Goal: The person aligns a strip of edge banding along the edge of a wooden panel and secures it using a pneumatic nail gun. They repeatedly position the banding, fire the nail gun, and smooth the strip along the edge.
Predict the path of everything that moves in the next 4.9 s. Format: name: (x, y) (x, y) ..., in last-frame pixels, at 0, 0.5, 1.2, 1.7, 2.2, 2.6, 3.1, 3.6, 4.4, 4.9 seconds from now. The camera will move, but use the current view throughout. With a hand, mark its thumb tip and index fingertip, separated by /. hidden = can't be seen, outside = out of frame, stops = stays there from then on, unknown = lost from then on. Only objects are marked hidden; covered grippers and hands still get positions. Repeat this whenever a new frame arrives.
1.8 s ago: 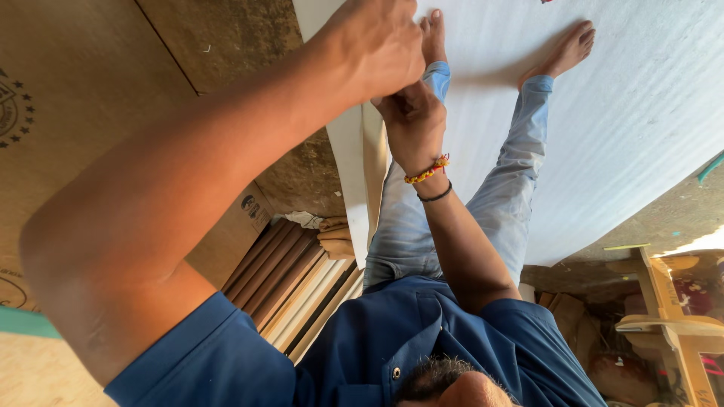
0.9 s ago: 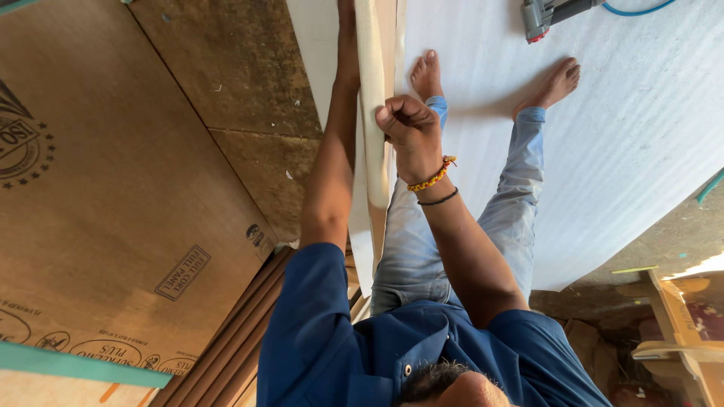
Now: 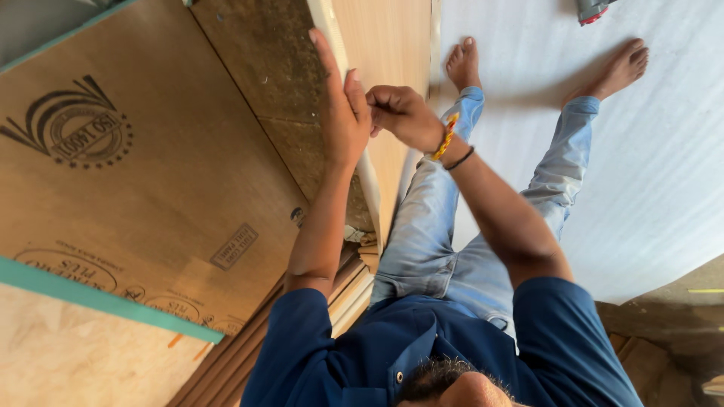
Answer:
grey and red pneumatic nail gun: (593, 10) outside (495, 21) (403, 52) (399, 46) (412, 57) (405, 67) outside (581, 15) hidden
long light wooden panel: (387, 68) (370, 84) (383, 80) (383, 123) (381, 123) (379, 127) (381, 133) (385, 91) (383, 123) (399, 153)
cream edge banding strip: (366, 175) (291, 92) (356, 167) (357, 170) (354, 165) (351, 160) (356, 164) (348, 151) (351, 161) (380, 171)
blue air hose: outside outside outside outside outside outside outside outside (667, 28) hidden
left hand: (352, 75)/(315, 38) (312, 102)/(269, 77) (339, 72)/(303, 38) (338, 78)/(307, 37) (335, 71)/(300, 33) (341, 64)/(297, 19) (347, 77)/(306, 13) (355, 54)/(276, 25) (323, 62)/(317, 70) unknown
right hand: (369, 112)/(365, 115) outside (503, 38)/(506, 10) (426, 60)/(412, 31) (415, 47)/(411, 28) (424, 60)/(415, 39) (421, 72)/(412, 53) outside (487, 85)/(491, 78) (377, 192)/(391, 179)

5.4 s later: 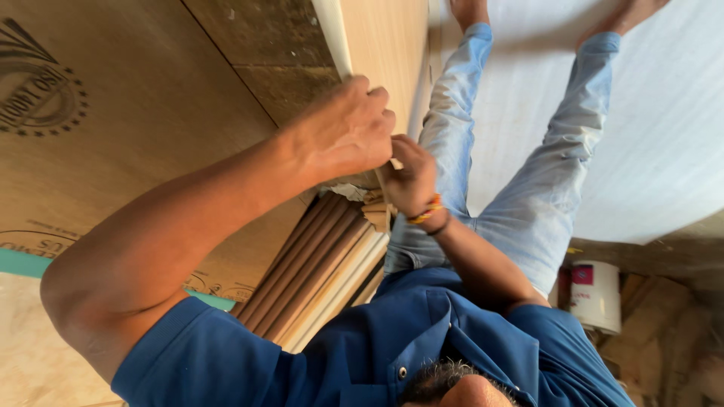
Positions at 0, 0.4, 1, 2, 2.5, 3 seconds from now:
long light wooden panel: (390, 62) (401, 53) (398, 83) (392, 74) (381, 72) (395, 77)
cream edge banding strip: (337, 51) (369, 154) (354, 133) (350, 145) (337, 104) (366, 107)
left hand: (362, 131)/(356, 135) (382, 100)/(375, 98) (340, 113)/(344, 98) (338, 102)/(329, 101) (317, 70)/(311, 32) (353, 103)/(379, 91)
right hand: (383, 157)/(381, 141) (377, 131)/(389, 123) (349, 139)/(361, 126) (348, 131)/(359, 120) (356, 126)/(360, 125) (380, 128)/(381, 128)

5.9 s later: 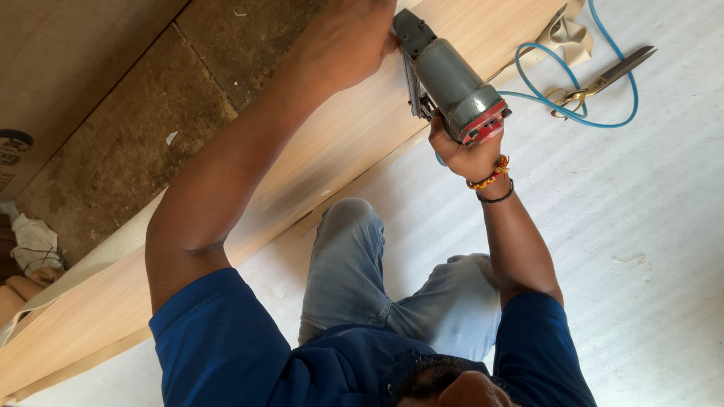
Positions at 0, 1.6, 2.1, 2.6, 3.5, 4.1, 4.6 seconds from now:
grey and red pneumatic nail gun: (449, 85) (547, 219) stops
long light wooden panel: (322, 158) (336, 152) (333, 148) (362, 100) (395, 84) (394, 83) (386, 85)
cream edge banding strip: (124, 240) (232, 130) outside (355, 39) (361, 24) (360, 22) (353, 29)
blue air hose: (588, 122) (605, 137) stops
left hand: (394, 45)/(390, 0) (403, 23)/outside (419, 48)/outside unknown
right hand: (431, 123)/(443, 102) (525, 67)/(524, 77) unknown

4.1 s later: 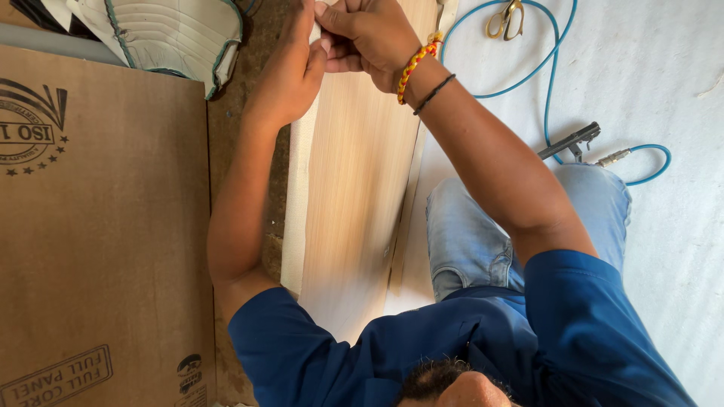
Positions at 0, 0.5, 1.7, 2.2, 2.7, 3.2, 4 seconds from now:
grey and red pneumatic nail gun: (571, 144) (571, 144) (552, 160) (551, 167) (494, 70) (393, 16) (432, 25)
cream edge banding strip: (300, 170) (299, 177) (294, 186) (294, 178) (302, 181) stops
blue air hose: (554, 57) (554, 57) (554, 57) (554, 57) (500, 17) outside outside
left hand: (324, 45)/outside (323, 38)/outside (317, 59)/(310, 67) (321, 58)/(325, 22) (322, 61)/(332, 16) (326, 59)/(333, 33) (330, 48)/outside
right hand: (322, 6)/(330, 31) (334, 12)/(330, 38) (522, 178)/(525, 176) (544, 181)/(548, 180) (507, 103)/(511, 78) (417, 50)/(418, 22) (440, 59)/(448, 29)

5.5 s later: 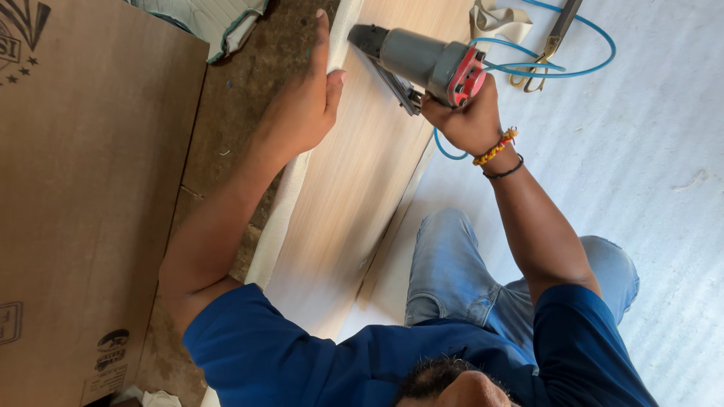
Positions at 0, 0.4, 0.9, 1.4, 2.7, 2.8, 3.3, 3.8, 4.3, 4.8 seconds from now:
grey and red pneumatic nail gun: (419, 66) (411, 92) (416, 95) (396, 105) (394, 119) (394, 117) (396, 120) (390, 129) (388, 127) (368, 150)
long light wooden panel: (345, 192) (340, 197) (340, 200) (326, 221) (322, 226) (324, 225) (327, 235) (324, 236) (325, 240) (319, 243)
cream edge banding strip: (288, 192) (288, 193) (286, 190) (271, 199) (296, 50) (293, 54) (277, 219) (274, 215) (275, 214) (273, 203)
blue air hose: (554, 75) (555, 74) (566, 78) (555, 101) (562, 105) (565, 107) (557, 110) (551, 114) stops
left hand: (343, 74)/(315, 9) (343, 84)/(315, 6) (340, 77)/(315, 17) (316, 77)/(299, 71) (286, 87)/(287, 92) (296, 93)/(294, 85) (311, 100)/(284, 58) (321, 100)/(297, 44) (330, 110)/(301, 52) (295, 82)/(305, 44)
right hand: (426, 100)/(432, 83) (421, 123)/(427, 110) (419, 125)/(422, 116) (405, 127)/(407, 123) (404, 143)/(403, 135) (402, 142)/(403, 134) (400, 141)/(399, 134) (403, 143)/(404, 134) (403, 140)/(405, 132) (391, 157)/(392, 151)

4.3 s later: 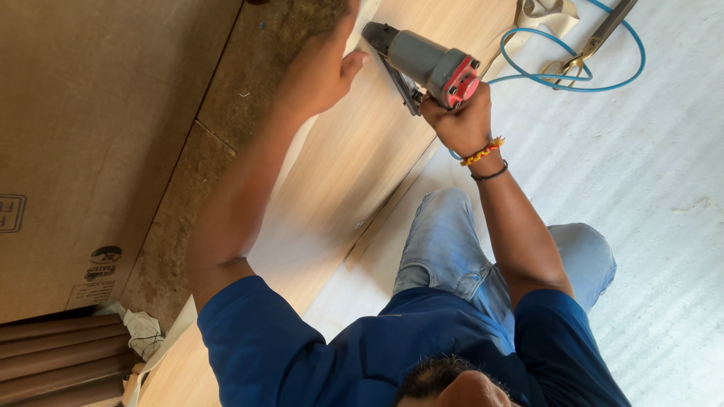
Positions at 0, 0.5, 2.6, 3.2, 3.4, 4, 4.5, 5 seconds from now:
grey and red pneumatic nail gun: (422, 66) (401, 84) hidden (570, 248) stops
long light wooden panel: (337, 181) (332, 181) (308, 229) (392, 195) (369, 200) (345, 205) (342, 210) (325, 218)
cream edge banding strip: (296, 147) (297, 135) (218, 271) (385, 207) (359, 217) (324, 221) (322, 226) (307, 227)
blue air hose: (571, 88) (569, 84) (546, 138) stops
left hand: (366, 57)/outside (342, 18)/outside (315, 160)/(296, 118) (419, 139)/(400, 118) (387, 133)/(416, 110) (353, 150)/(377, 110) (371, 122)/(397, 86) (356, 132)/(378, 87)
right hand: (429, 99)/(432, 91) (414, 112)/(417, 106) (427, 133)/(418, 126) (391, 179)/(390, 167) (382, 183)/(385, 174) (401, 134)/(385, 151) (401, 138)/(388, 141) (361, 151)/(362, 166)

